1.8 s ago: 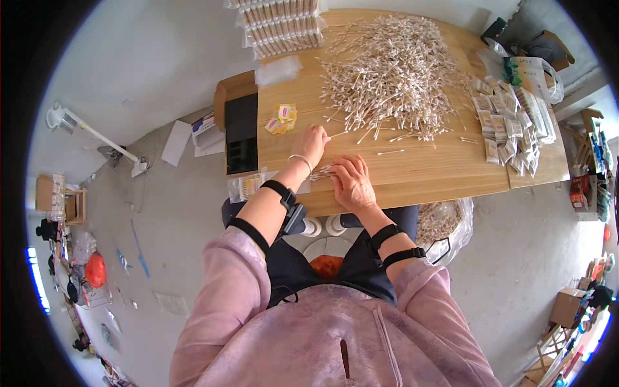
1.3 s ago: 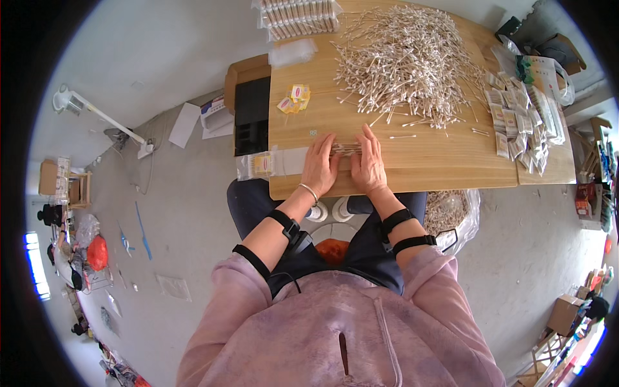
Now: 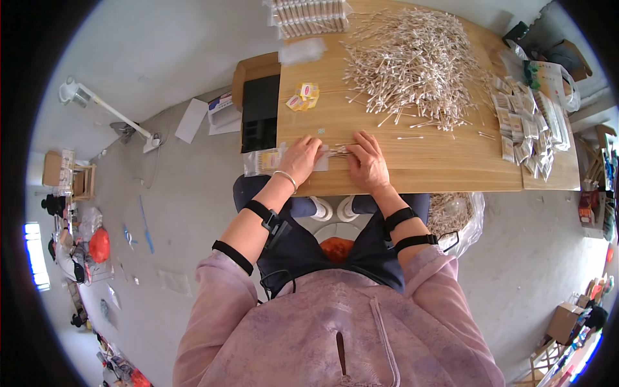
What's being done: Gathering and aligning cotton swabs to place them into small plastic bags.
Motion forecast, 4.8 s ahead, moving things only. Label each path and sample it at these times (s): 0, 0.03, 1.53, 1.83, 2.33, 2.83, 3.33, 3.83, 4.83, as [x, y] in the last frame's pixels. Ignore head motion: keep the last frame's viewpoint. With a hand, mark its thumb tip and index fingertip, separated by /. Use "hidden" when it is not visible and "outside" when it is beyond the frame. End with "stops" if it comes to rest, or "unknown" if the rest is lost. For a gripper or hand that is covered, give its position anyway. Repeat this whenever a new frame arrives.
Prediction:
left hand: [318, 152]/[316, 148] [319, 152]/[317, 148] [327, 143]/[324, 125] [323, 140]/[321, 123] [320, 138]/[321, 123] [319, 145]/[320, 131] [317, 144]/[319, 131] [324, 141]/[325, 127] [316, 135]/[321, 123]
right hand: [351, 155]/[349, 147] [351, 155]/[349, 147] [345, 161]/[350, 136] [336, 157]/[348, 126] [331, 168]/[344, 139] [332, 180]/[344, 147] [339, 165]/[350, 135] [355, 143]/[362, 123] [360, 132]/[358, 121]

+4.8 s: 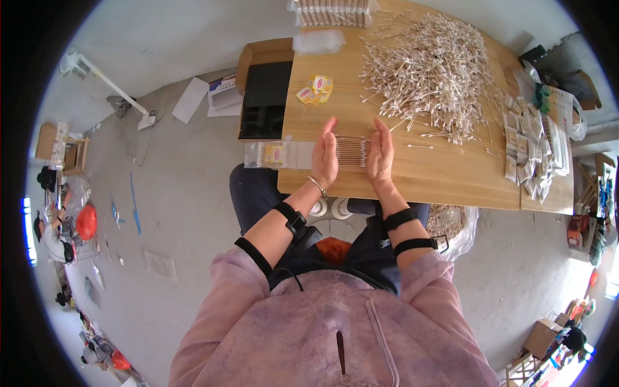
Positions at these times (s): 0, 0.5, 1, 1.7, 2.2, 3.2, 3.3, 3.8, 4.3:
bunch of cotton swabs: [352, 152] [355, 151] [355, 155] [343, 148] [346, 152] [337, 152] [336, 149] [333, 151] [341, 143]
left hand: [328, 132]/[332, 119] [364, 164]/[357, 133] [360, 173]/[354, 140] [331, 148]/[327, 129] [324, 135]/[322, 123] [320, 138]/[326, 124] [319, 139]/[324, 125] [318, 142]/[318, 126] [351, 164]/[340, 131]
right hand: [372, 134]/[371, 122] [375, 142]/[378, 125] [368, 145]/[376, 128] [337, 164]/[347, 136] [362, 140]/[369, 123] [328, 169]/[341, 138] [327, 165]/[340, 134] [324, 162]/[339, 135] [361, 153]/[369, 134]

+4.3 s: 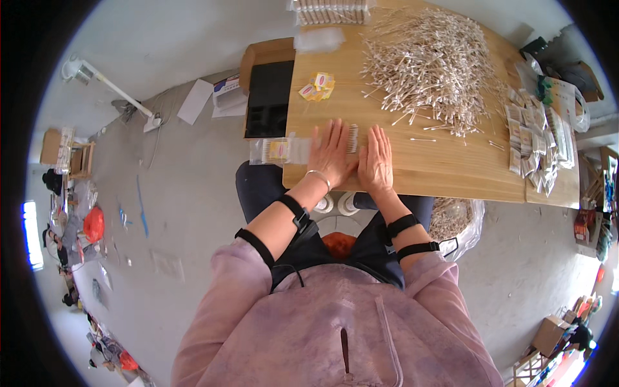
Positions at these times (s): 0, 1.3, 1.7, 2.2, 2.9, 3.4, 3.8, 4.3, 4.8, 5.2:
bunch of cotton swabs: [345, 139] [339, 149] [342, 151] [343, 151] [343, 151] [340, 151] stops
single cotton swab: hidden hidden [342, 136] [346, 128] [341, 128] [361, 116] stops
left hand: [356, 160]/[344, 127] [311, 134]/[315, 121] [315, 132]/[317, 119] stops
right hand: [365, 149]/[373, 129] [357, 135]/[361, 121] [352, 136]/[351, 132] [356, 129]/[356, 126] [348, 133]/[349, 126] [369, 118]/[369, 115] [356, 134]/[355, 120] [332, 173]/[348, 139] [328, 174]/[348, 138] [336, 175]/[348, 138]

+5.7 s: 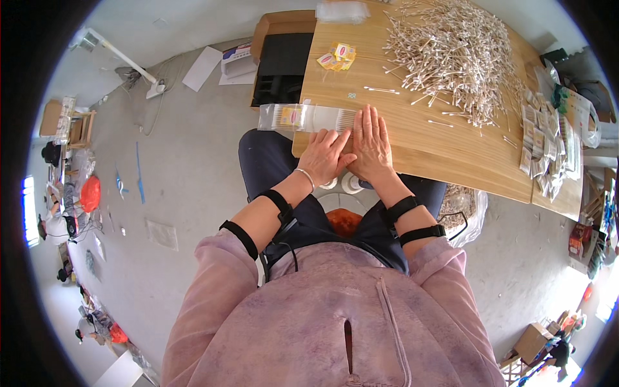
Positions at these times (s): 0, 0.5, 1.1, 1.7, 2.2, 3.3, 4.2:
left hand: [355, 156]/[348, 130] [356, 152]/[347, 128] [360, 149]/[350, 122] [362, 144]/[350, 119] [363, 138]/[351, 115] [341, 102]/[339, 97] [331, 108]/[339, 97]

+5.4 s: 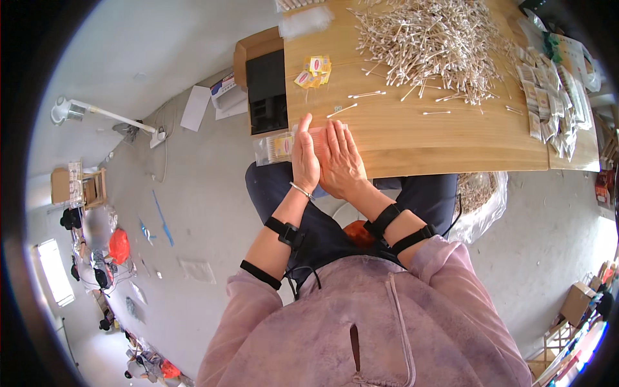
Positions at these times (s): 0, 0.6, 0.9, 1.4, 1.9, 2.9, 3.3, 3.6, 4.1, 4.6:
bunch of cotton swabs: [322, 141] [319, 141] [319, 140] [310, 141] [303, 142] [277, 145] [283, 145] [288, 141] [281, 145] [281, 145]
small clear plastic bag with yellow label: [275, 148] [275, 148] [275, 148] [290, 143] [289, 145] [278, 145] [284, 145] [289, 141] [281, 145] [281, 145]
left hand: [304, 122]/[310, 108] [302, 132]/[308, 116] [307, 127]/[308, 114] [275, 134]/[269, 126] [273, 134]/[274, 124] unknown

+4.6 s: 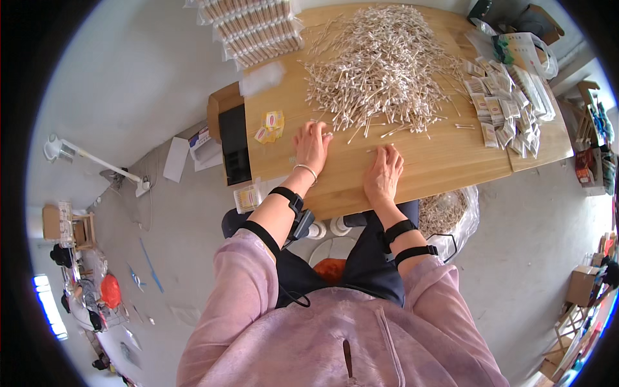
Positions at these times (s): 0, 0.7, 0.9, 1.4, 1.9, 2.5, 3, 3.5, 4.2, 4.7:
bunch of cotton swabs: hidden [346, 137] [347, 150] [336, 159] [349, 160] [317, 180] [317, 181] [318, 179] [321, 178] [327, 176]
left hand: [330, 138]/[325, 124] [342, 150]/[345, 142] [342, 160]/[345, 149] [296, 138]/[298, 135] [346, 163]/[344, 158] [309, 187]/[312, 181] [315, 190]/[318, 184] [312, 186]/[309, 169] [313, 187]/[313, 170] [332, 185]/[319, 157]
right hand: [374, 160]/[378, 148] [350, 164]/[349, 142] [352, 162]/[359, 139] [351, 165]/[348, 144] [358, 163]/[359, 140] [361, 152]/[359, 142] [324, 180]/[315, 173] [326, 167]/[320, 160] [324, 155]/[322, 154] [352, 168]/[353, 156]

